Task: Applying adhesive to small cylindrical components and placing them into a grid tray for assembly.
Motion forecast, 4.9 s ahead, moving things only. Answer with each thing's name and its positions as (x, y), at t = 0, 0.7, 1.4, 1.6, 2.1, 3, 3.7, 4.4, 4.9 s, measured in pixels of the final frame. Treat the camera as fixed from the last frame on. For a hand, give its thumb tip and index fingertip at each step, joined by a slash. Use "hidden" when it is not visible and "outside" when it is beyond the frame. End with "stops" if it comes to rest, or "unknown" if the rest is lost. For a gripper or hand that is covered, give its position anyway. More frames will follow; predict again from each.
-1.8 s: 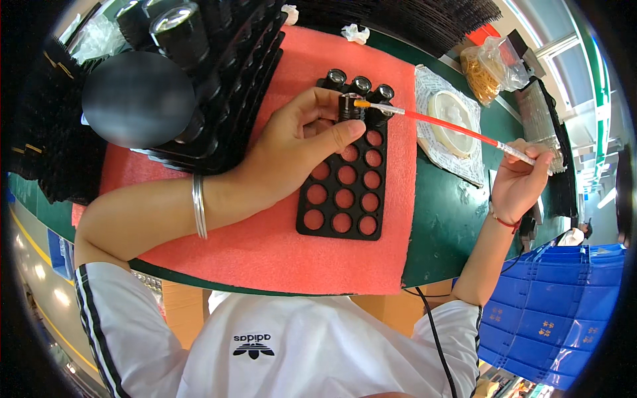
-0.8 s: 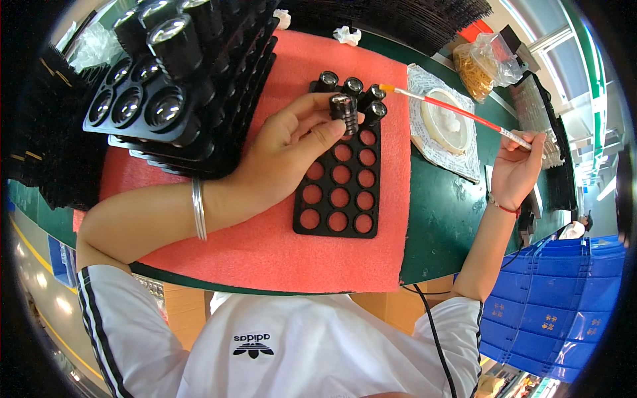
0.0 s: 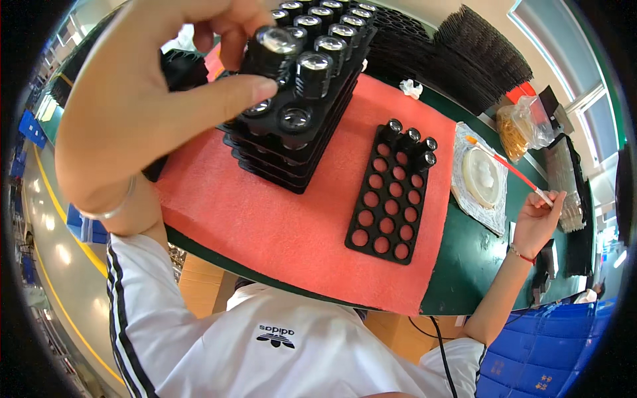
red and white paintbrush: (514, 170) (514, 160) (532, 179) (528, 195) (525, 212) (494, 196) (495, 196) (503, 183) (485, 192)
black cylindrical component: (425, 162) (425, 162) (425, 162) (425, 162) (419, 165) (409, 170) (413, 175) (409, 177) (407, 177)
black plastic grid tray: (394, 193) (394, 193) (398, 193) (383, 198) (381, 199) stops
left hand: (272, 103)/(268, 44) (252, 58)/(232, 12) (375, 242)/(402, 191) (372, 237)/(398, 186) (390, 224)/(413, 175) (411, 192)/(409, 168) (411, 194)/(416, 173) (409, 200)/(403, 183) (412, 198)/(401, 181)
right hand: (564, 197)/(553, 201) (566, 203)/(555, 199) (567, 217)/(553, 205) (570, 227)/(551, 216) (569, 233)/(547, 226) (571, 212)/(549, 217) (569, 213)/(549, 214) (568, 209)/(552, 208) (558, 208)/(542, 207)

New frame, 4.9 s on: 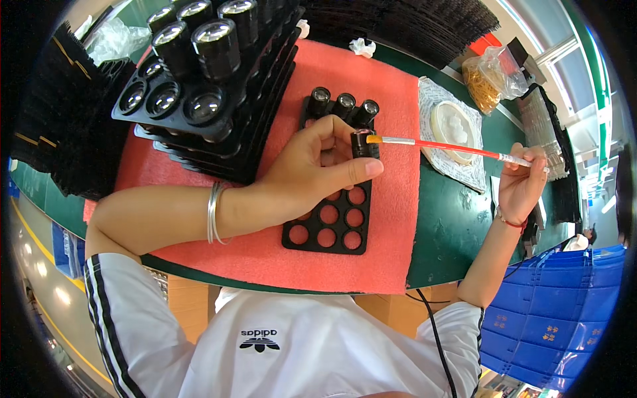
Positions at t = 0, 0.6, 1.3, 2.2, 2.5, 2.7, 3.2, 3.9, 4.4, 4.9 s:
red and white paintbrush: (460, 148) (504, 126) (489, 104) (490, 108) (493, 110) (491, 109) (492, 109) (496, 111) (507, 116) (510, 137)
black cylindrical component: (364, 145) (376, 164) (117, 48) (143, 55) (126, 53) (133, 59) (148, 44) (142, 51) stops
left hand: (374, 169)/(360, 151) (374, 191)/(376, 160) (122, 80)/(126, 34) (132, 82)/(122, 63) (122, 74)/(106, 60) (131, 78)/(118, 67) (147, 72)/(141, 56) (108, 80)/(90, 44) (329, 232)/(330, 149) (362, 176)/(353, 113)
right hand: (545, 161)/(526, 160) (560, 162)/(550, 161) (554, 156)/(542, 155) (554, 156)/(541, 155) (555, 156)/(542, 154) (554, 155)/(542, 153) (553, 156)/(543, 153) (555, 156)/(542, 154) (556, 157)/(546, 150) (562, 165)/(539, 156)

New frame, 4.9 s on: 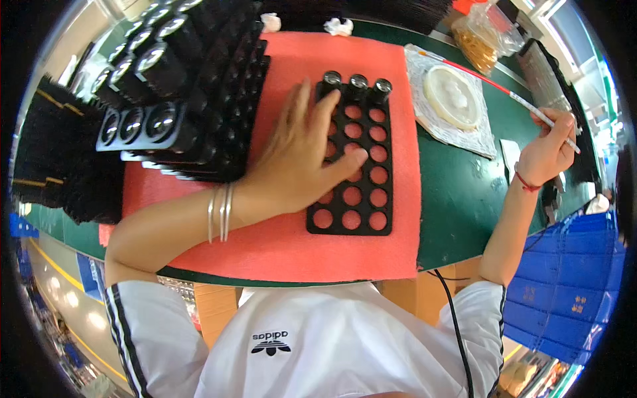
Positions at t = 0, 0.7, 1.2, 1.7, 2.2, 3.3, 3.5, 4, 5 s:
red and white paintbrush: (509, 94) (508, 122) (509, 84) (461, 95) (459, 97) (486, 72) (489, 80) (491, 86) (491, 89)
black cylindrical component: (331, 85) (327, 69) (342, 101) (338, 95) (343, 96) (375, 231) (136, 120) (140, 116) (149, 109)
left hand: (353, 158)/(333, 96) (352, 129)/(339, 72) (336, 117)/(335, 84) (344, 113)/(339, 92) (344, 114)/(346, 92) (349, 222)/(352, 189) (156, 143)/(108, 130) (158, 127)/(125, 138) (169, 122)/(137, 130)
right hand: (570, 118)/(544, 111) (574, 142)/(542, 137) (572, 118)/(558, 119) (557, 110)/(535, 115) (548, 107)/(527, 110) (545, 98)/(525, 99) (543, 103)/(526, 103) (543, 110)/(528, 107) (545, 113)/(527, 111)

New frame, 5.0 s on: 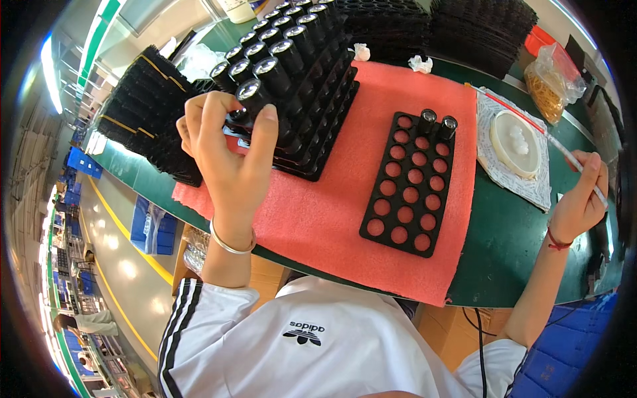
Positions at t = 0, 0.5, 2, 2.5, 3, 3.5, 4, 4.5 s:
red and white paintbrush: (545, 133) (549, 134) (566, 173) (544, 136) (521, 136) (524, 137) (555, 120) (573, 155)
black cylindrical component: (427, 121) (427, 121) (431, 138) (435, 131) (430, 128) (431, 129) (434, 132) (407, 225)
left hand: (269, 113)/(243, 111) (352, 227)/(352, 186) (420, 138)/(432, 127) (438, 144)/(438, 131) (431, 140)/(430, 130) (427, 135)/(434, 129) (428, 138)/(439, 127) (398, 250)/(411, 186)
right hand: (592, 158)/(577, 157) (592, 155)/(578, 150) (608, 177)/(584, 178) unknown

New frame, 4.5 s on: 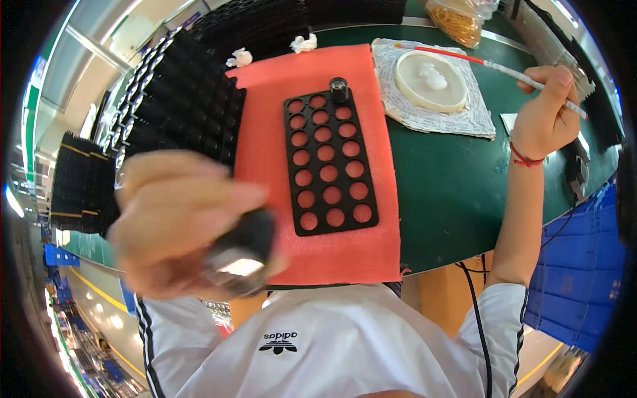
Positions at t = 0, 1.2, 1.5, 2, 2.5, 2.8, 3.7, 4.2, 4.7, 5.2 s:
red and white paintbrush: (493, 65) (507, 64) (491, 71) (494, 73) (495, 74) (497, 73) (501, 75) (499, 74) (494, 75) (440, 67)
black cylindrical component: (242, 253) (101, 180) (108, 178) stops
black cylindrical component: (338, 90) (338, 90) (338, 90) (338, 90) (338, 90) (338, 90) (338, 90) (338, 90) (327, 87) (299, 116)
left hand: (274, 267)/(212, 219) (107, 186)/(100, 184) (118, 182)/(110, 190) (118, 184)/(115, 190) (129, 183)/(114, 185) (126, 180)/(113, 184) (151, 213)/(126, 190) (358, 156)/(342, 98) (340, 127)/(330, 92) (296, 129)/(298, 113)
right hand: (559, 66)/(532, 63) (579, 74)/(549, 67) (587, 66)/(550, 88) (592, 81)/(552, 96) (593, 80)/(555, 97) (595, 82)/(558, 97) (582, 83)/(553, 80) (578, 80)/(544, 79) (573, 74)/(534, 76) (549, 52)/(525, 62)

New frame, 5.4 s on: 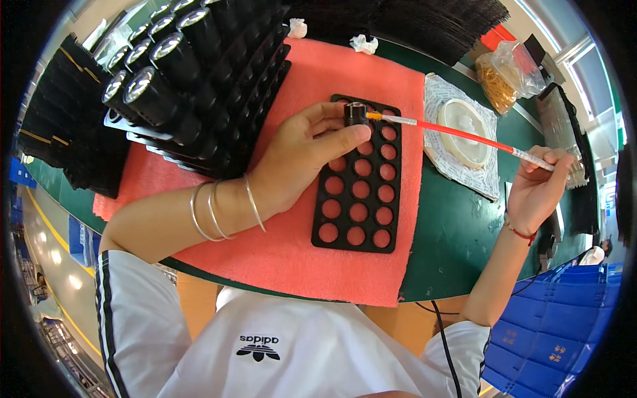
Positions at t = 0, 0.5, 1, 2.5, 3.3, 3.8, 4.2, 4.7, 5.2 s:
red and white paintbrush: (472, 136) (469, 133) (471, 132) (519, 121) (516, 122) (518, 125) (511, 125) (515, 128) (513, 140)
black cylindrical component: (355, 116) (359, 117) (361, 119) (109, 101) (117, 88) (130, 82) (130, 82) (130, 82) hidden
black plastic grid tray: hidden hidden hidden hidden hidden hidden (109, 119) hidden (180, 10)
left hand: (361, 132)/(357, 118) (362, 133)/(358, 118) (357, 127)/(368, 118) (114, 111)/(104, 100) (122, 108)/(117, 101) (112, 99)/(90, 79) (101, 84)/(87, 93) unknown

